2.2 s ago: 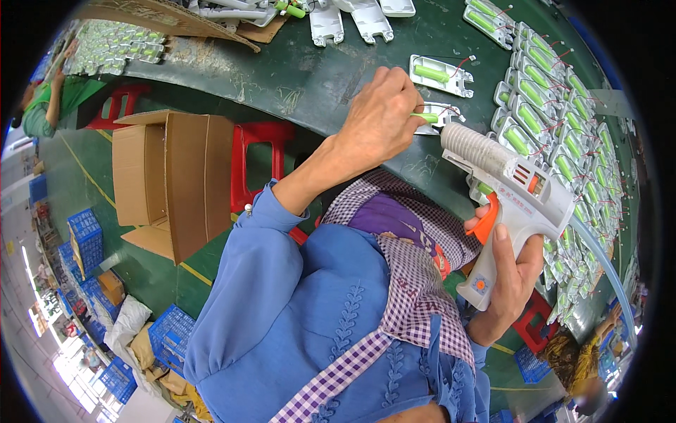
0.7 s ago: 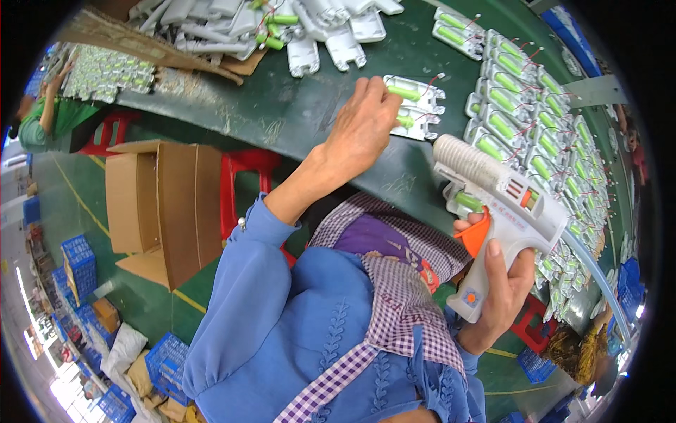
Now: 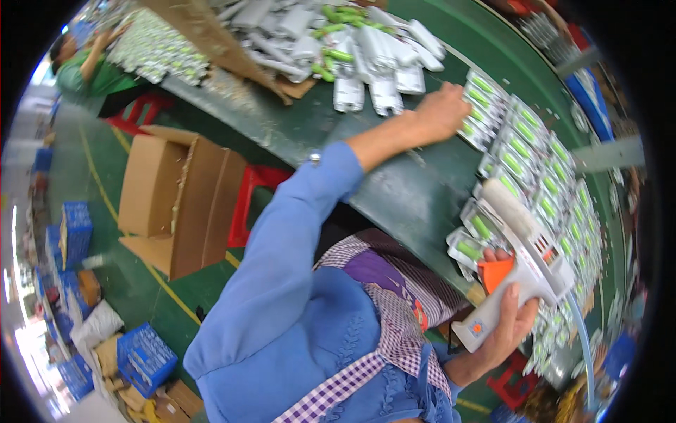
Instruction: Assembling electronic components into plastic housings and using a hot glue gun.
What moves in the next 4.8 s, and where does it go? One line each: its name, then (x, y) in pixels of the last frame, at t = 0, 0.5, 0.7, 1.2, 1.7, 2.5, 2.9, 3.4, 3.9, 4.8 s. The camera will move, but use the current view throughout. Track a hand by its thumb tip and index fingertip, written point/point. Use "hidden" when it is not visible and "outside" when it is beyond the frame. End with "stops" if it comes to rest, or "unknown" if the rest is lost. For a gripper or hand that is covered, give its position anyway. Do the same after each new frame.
white hot glue gun with orange trigger: (530, 257) (525, 247) (522, 244) (522, 250) (525, 253) (528, 252) (522, 247) (524, 246) (519, 236) (511, 237)
white housing with green battery: (482, 98) (476, 112) stops
white plastic housing: (349, 93) (352, 89) (360, 91) (377, 104) (396, 88) (437, 157) stops
white plastic housing: (384, 95) (384, 95) (384, 95) (397, 99) (413, 71) (453, 141) stops
green battery with wires: hidden hidden hidden hidden hidden hidden hidden hidden (364, 25) (354, 128)
left hand: (457, 125)/(459, 115) (347, 108)/(356, 100) (357, 110)/(370, 98) (377, 96)/(381, 93) (398, 79)/(401, 80) (389, 118)/(395, 109) (332, 37)/(320, 35) (337, 31)/(344, 27) (354, 39)/(351, 32) (347, 135)/(349, 126)
right hand: (513, 283)/(527, 257) (510, 278)/(522, 251) (508, 277)/(521, 251) (505, 283)/(519, 257) (509, 288)/(522, 262) (513, 282)/(525, 258) (504, 278)/(518, 252) (505, 279)/(517, 255) (502, 260)/(501, 283) (487, 269)/(504, 257)

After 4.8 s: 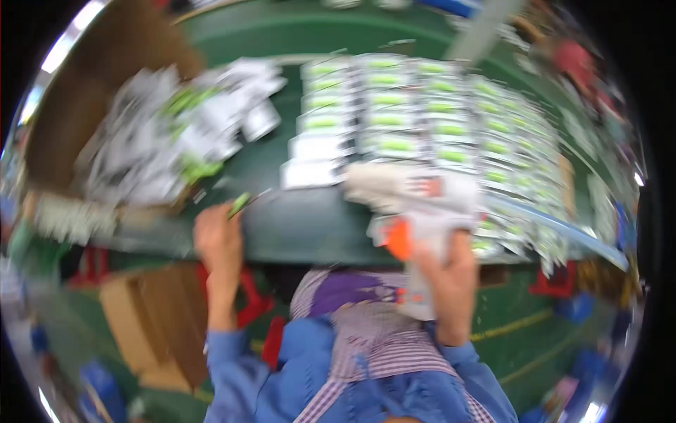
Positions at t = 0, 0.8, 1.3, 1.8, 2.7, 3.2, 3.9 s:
white hot glue gun with orange trigger: (423, 201) (400, 197) (389, 178) (372, 152) (402, 159) (399, 151) (398, 161)
green battery with wires: (239, 203) (240, 220) (239, 212) (238, 213) (311, 142) (325, 154) (320, 154)
left hand: (237, 212)/(234, 205) (239, 227)/(234, 220) (245, 215)/(236, 211) (245, 216)/(236, 212) (312, 142)/(306, 133) (322, 155)/(320, 143) (317, 153)/(314, 142)
right hand: (415, 250)/(429, 223) (398, 238)/(398, 206) (387, 214)/(385, 189) (371, 183)/(373, 166) (398, 191)/(399, 176) (396, 182)/(398, 172) (400, 192)/(401, 183)

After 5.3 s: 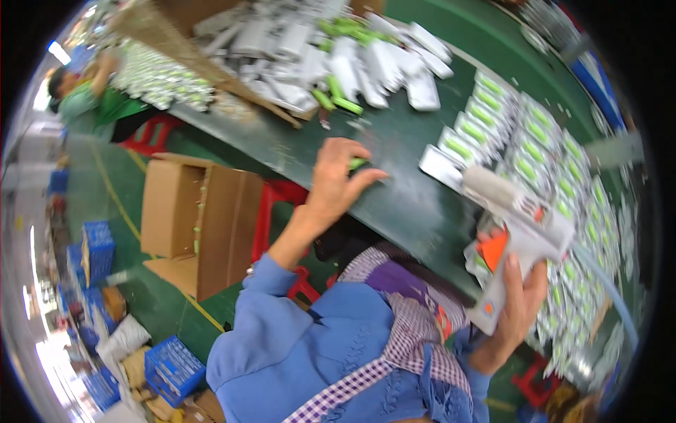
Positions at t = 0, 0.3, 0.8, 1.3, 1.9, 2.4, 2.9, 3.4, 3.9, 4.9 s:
white hot glue gun with orange trigger: (525, 219) (507, 210) (513, 215) (516, 224) (520, 224) (518, 222) (518, 234) (538, 245) (535, 246) (526, 257)
green battery with wires: (357, 163) (355, 168) (355, 167) (442, 156) (446, 174) (446, 174) (447, 176) (455, 169) (459, 183) (459, 183)
left hand: (382, 175)/(365, 158) (366, 168)/(345, 141) (356, 170)/(351, 159) (442, 156)/(443, 141) (443, 171)/(446, 160) (444, 169)/(446, 160) (443, 171)/(447, 163) (442, 169)/(445, 159) (439, 164)/(443, 147) (372, 90)/(401, 79)
right hand: (513, 254)/(519, 229) (497, 241)/(500, 220) (501, 244)/(503, 229) (501, 250)/(503, 235) (506, 251)/(510, 235) (503, 247)/(508, 232) (499, 262)/(504, 246) (519, 275)/(529, 252) (518, 278)/(527, 254) (507, 287)/(518, 261)

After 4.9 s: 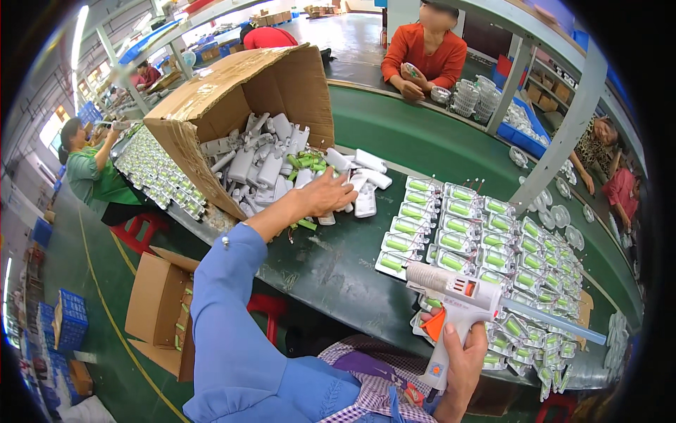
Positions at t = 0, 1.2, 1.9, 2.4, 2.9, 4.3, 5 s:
white hot glue gun with orange trigger: (459, 296) (469, 299) (473, 301) (466, 299) (434, 292) (451, 302) (455, 299)
white plastic housing: (350, 190) (369, 296) (378, 277) stops
white plastic housing: hidden (324, 236) (324, 236) (366, 297) (383, 301) (377, 299) (377, 299)
left hand: (327, 204)/(348, 193) (370, 326)/(368, 307) (355, 274)/(359, 260) (350, 305)/(356, 301) (375, 316)/(378, 295) (300, 190)/(291, 188) (297, 190)/(293, 191)
right hand: (449, 323)/(456, 303) (464, 326)/(470, 305) (468, 327)/(476, 307) (460, 328)/(467, 308) (428, 318)/(434, 301) (445, 328)/(453, 308) (450, 328)/(458, 310)

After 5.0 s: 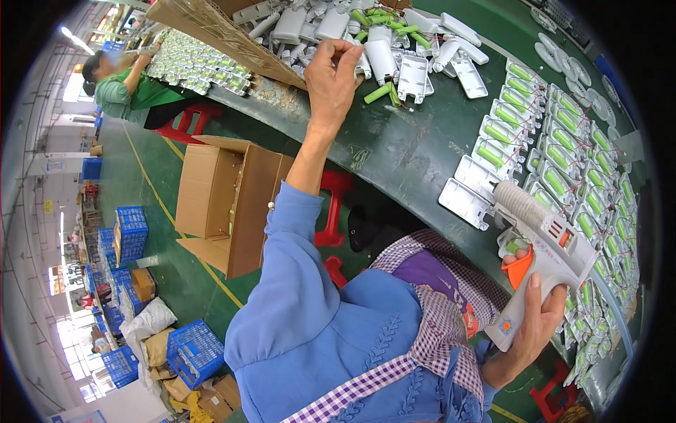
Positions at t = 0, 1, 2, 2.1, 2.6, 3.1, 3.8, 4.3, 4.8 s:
white hot glue gun with orange trigger: (549, 238) (537, 241) (554, 260) (553, 256) (547, 236) (546, 237) (545, 242) (526, 248) (528, 250)
green battery with wires: (336, 59) (416, 177) (480, 177) (481, 180) (480, 182) (480, 180) (473, 179) stops
green battery with wires: (377, 93) (377, 93) (377, 93) (377, 93) (377, 93) (377, 93) (378, 100) (371, 103) (391, 127)
left hand: (363, 53)/(358, 55) (430, 191)/(424, 160) (475, 176)/(477, 163) (477, 178)/(479, 166) (475, 177)/(477, 168) (476, 174)/(478, 167) (371, 109)/(377, 97) (375, 118)/(373, 97) (391, 128)/(394, 121)
right hand: (536, 274)/(547, 252) (524, 272)/(533, 248) (539, 295)/(549, 267) unknown

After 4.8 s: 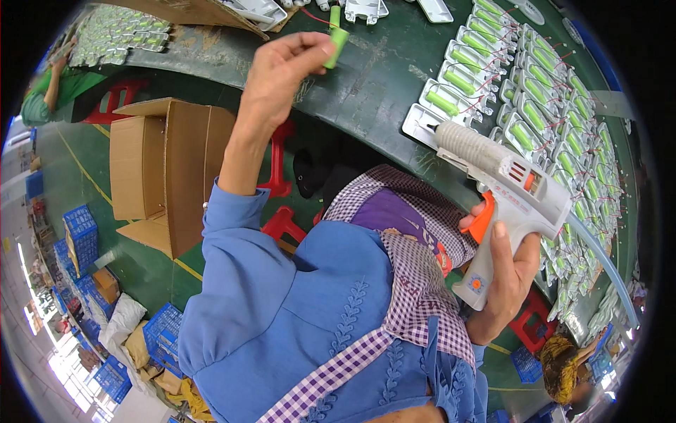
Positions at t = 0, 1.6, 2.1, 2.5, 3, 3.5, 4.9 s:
white hot glue gun with orange trigger: (514, 186) (519, 207) (510, 211) (548, 218) (552, 187) (553, 178) (538, 170)
green battery with wires: (335, 48) (435, 132) (432, 133) stops
white plastic housing: (362, 8) (362, 8) (362, 8) (362, 8) (362, 5) (394, 21) (352, 43)
left hand: (335, 51)/(338, 45) (426, 127)/(431, 119) (417, 133)/(426, 122) (411, 81)/(413, 69) (351, 4)/outside (386, 15)/(373, 6) (334, 51)/(343, 42)
right hand: (500, 224)/(503, 197) (504, 238)/(510, 216) (492, 244)/(495, 224) (535, 262)/(539, 220) (546, 235)/(543, 196) (537, 217)/(537, 198) (524, 208)/(524, 181)

